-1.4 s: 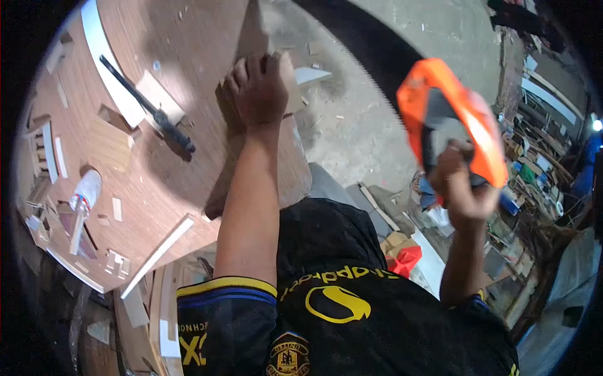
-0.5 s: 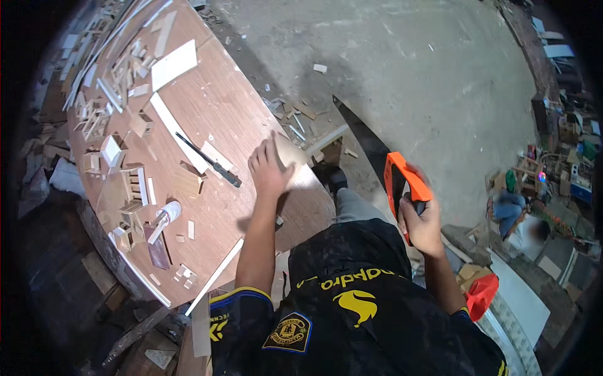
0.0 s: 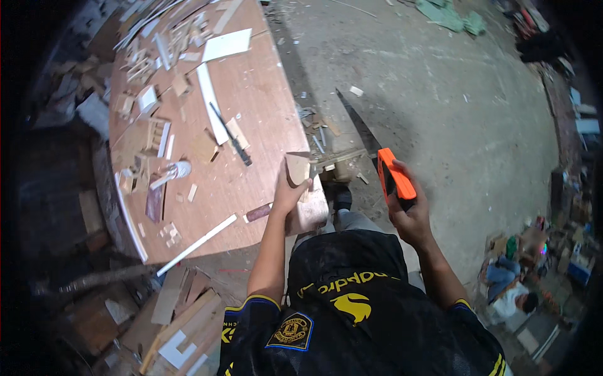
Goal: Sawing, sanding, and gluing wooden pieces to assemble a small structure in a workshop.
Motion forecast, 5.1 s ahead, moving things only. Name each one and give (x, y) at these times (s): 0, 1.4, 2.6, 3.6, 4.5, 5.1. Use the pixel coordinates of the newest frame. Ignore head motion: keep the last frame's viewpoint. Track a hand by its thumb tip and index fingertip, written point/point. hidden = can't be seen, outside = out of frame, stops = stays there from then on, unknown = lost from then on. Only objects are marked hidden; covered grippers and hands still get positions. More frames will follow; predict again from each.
hand saw with orange handle: (375, 150) (276, 139) stops
square wooden panel with edge strips: (298, 168) (185, 257) (231, 239) (222, 248) (204, 255) (191, 246)
narrow sanding stick wrapped in maroon sandpaper: (258, 213) (258, 213) (258, 213) (258, 213) (266, 200) (169, 225)
left hand: (309, 180)/(286, 157) (188, 268)/(186, 256) (232, 251)/(229, 232) (223, 258)/(218, 248) (199, 264)/(198, 252) (196, 257)/(188, 248)
right hand: (393, 195)/(396, 162) (215, 236)/(211, 218) (229, 235)/(225, 226) (262, 174)/(267, 169) (275, 201)/(269, 194) (194, 226)/(180, 212)

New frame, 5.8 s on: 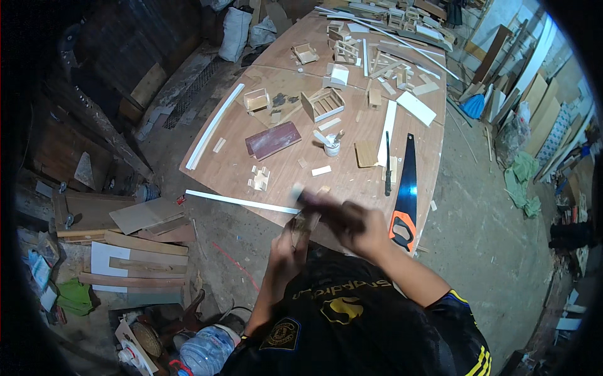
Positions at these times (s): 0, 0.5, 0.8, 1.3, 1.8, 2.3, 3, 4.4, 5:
square wooden panel with edge strips: (304, 224) (286, 235) (278, 239) (284, 229) (304, 220) (327, 223) (340, 214) (293, 211) (293, 209)
narrow sanding stick wrapped in maroon sandpaper: (322, 207) (291, 215) (279, 222) (319, 195) (351, 188) (366, 193) (358, 187) (389, 196) (326, 231)
left hand: (306, 232)/(302, 219) (286, 235)/(283, 223) (272, 234)/(268, 221) (273, 228)/(272, 217) (293, 221)/(293, 210) (315, 222)/(314, 208) (337, 219)/(328, 204) (287, 226)/(293, 213) (282, 229)/(290, 217)
right hand: (328, 222)/(326, 195) (300, 224)/(297, 200) (288, 230)/(285, 206) (323, 205)/(322, 193) (354, 198)/(351, 179) (369, 205)/(372, 183) (370, 206)/(375, 191) (397, 199)/(394, 195) (343, 247)/(340, 235)

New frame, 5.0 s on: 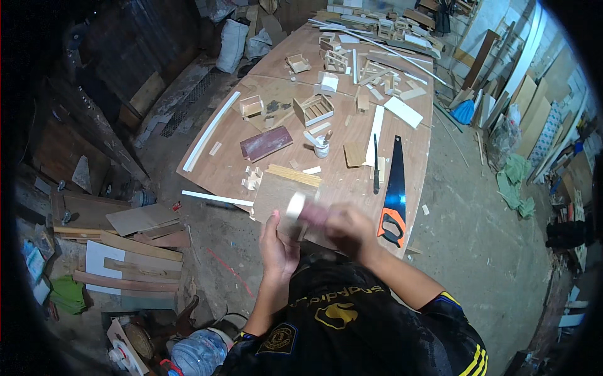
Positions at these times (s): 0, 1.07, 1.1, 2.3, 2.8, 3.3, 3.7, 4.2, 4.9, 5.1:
square wooden panel with edge strips: (283, 196) (282, 208) (281, 209) (312, 191) (314, 186) (300, 196) (289, 183) (293, 173) (299, 186) (290, 195)
narrow sanding stick wrapped in maroon sandpaper: (313, 214) (347, 177) (346, 176) (306, 185) (306, 176) (304, 171) (313, 161) (287, 162) (382, 125) (365, 142)
left hand: (272, 214)/(280, 205) (264, 219)/(258, 204) (261, 219)/(256, 205) (307, 207)/(302, 205) (307, 200)/(299, 191) (297, 199)/(292, 190) (285, 192)/(275, 183) (287, 190)/(282, 182) (280, 182)/(276, 176) (269, 175)/(270, 175)
right hand: (329, 228)/(327, 218) (349, 191)/(352, 170) (348, 192)/(350, 171) (324, 199)/(315, 179) (316, 189)/(309, 174) (314, 185)/(308, 166) (319, 174)/(324, 150) (303, 185)/(290, 149) (375, 143)/(389, 116) (364, 159)/(374, 131)

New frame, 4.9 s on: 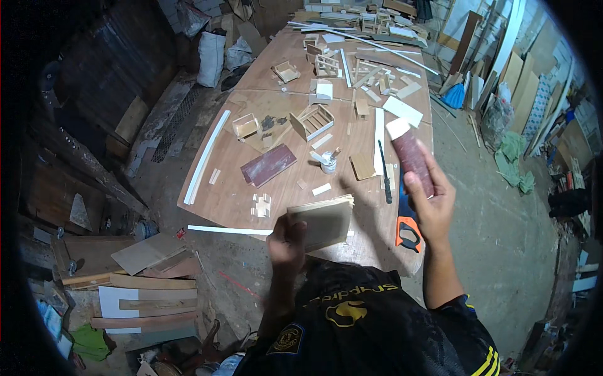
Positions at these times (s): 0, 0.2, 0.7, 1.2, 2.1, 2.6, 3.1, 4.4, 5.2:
square wooden panel with edge strips: (322, 222) (314, 232) (321, 225) (331, 227) (353, 239) (358, 240) (348, 266) (289, 224) (291, 198)
narrow sanding stick wrapped in maroon sandpaper: (411, 158) (392, 175) (354, 206) (388, 178) (414, 215) (406, 197) (385, 216) (293, 171) (284, 179)
left hand: (302, 221)/(295, 213) (289, 215)/(289, 212) (318, 232)/(308, 218) (318, 236)/(309, 225) (328, 217)/(339, 217) (345, 225)/(361, 232) (338, 235)/(364, 243) (271, 201)/(288, 209) (290, 210)/(289, 200)
right hand: (405, 179)/(416, 146) (393, 195)/(400, 161) (365, 234)/(359, 200) (385, 199)/(389, 165) (413, 226)/(411, 218) (408, 227)/(408, 220) (393, 229)/(389, 210) (309, 195)/(301, 177) (296, 200)/(292, 180)

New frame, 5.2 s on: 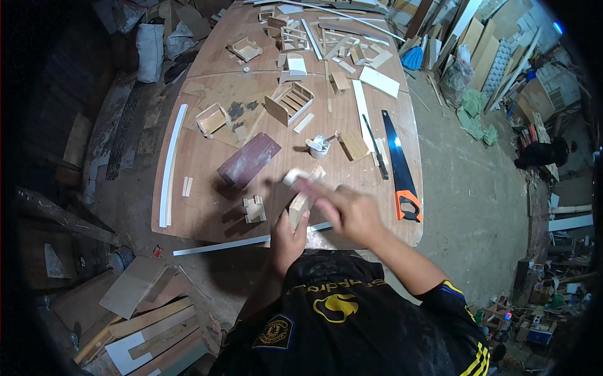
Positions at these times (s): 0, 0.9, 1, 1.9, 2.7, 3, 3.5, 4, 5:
square wooden panel with edge strips: (302, 202) (287, 215) (287, 215) (358, 225) (356, 248) (342, 241) (342, 237) (344, 233) (338, 206)
narrow sanding stick wrapped in maroon sandpaper: (307, 188) (357, 186) (359, 195) (374, 202) stops
long white strip: (258, 240) (258, 240) (258, 240) (263, 237) (267, 236) (267, 236) (267, 236) (267, 236) (273, 243)
left hand: (306, 216)/(299, 204) (272, 217)/(272, 207) (275, 220)/(274, 209) (314, 250)/(301, 232) (342, 254)/(337, 245) (327, 244)/(328, 239) (319, 232)/(326, 231) (320, 233)/(321, 225) (294, 247)/(301, 238)
right hand: (321, 207)/(313, 185) (360, 195)/(361, 180) (362, 203)/(365, 188) (366, 234)/(360, 231) (368, 241)/(361, 240) (355, 246)/(354, 238) (358, 241)/(356, 229) (352, 245)/(351, 247) (345, 211)/(350, 213)

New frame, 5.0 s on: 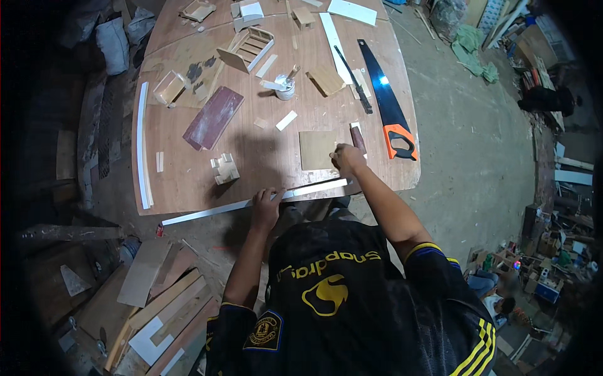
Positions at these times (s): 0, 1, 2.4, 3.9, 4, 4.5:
long white strip: (253, 202) (245, 190) (245, 196) (249, 180) stops
miniature wooden chair: (224, 168) (224, 168) (217, 157) stops
left hand: (276, 203)/(282, 192) (269, 191)/(277, 181) (229, 170)/(229, 167) (286, 184)/(288, 174) stops
right hand: (328, 155)/(335, 156) (340, 180)/(339, 173) (340, 185)/(338, 173) (340, 176)/(340, 167) stops

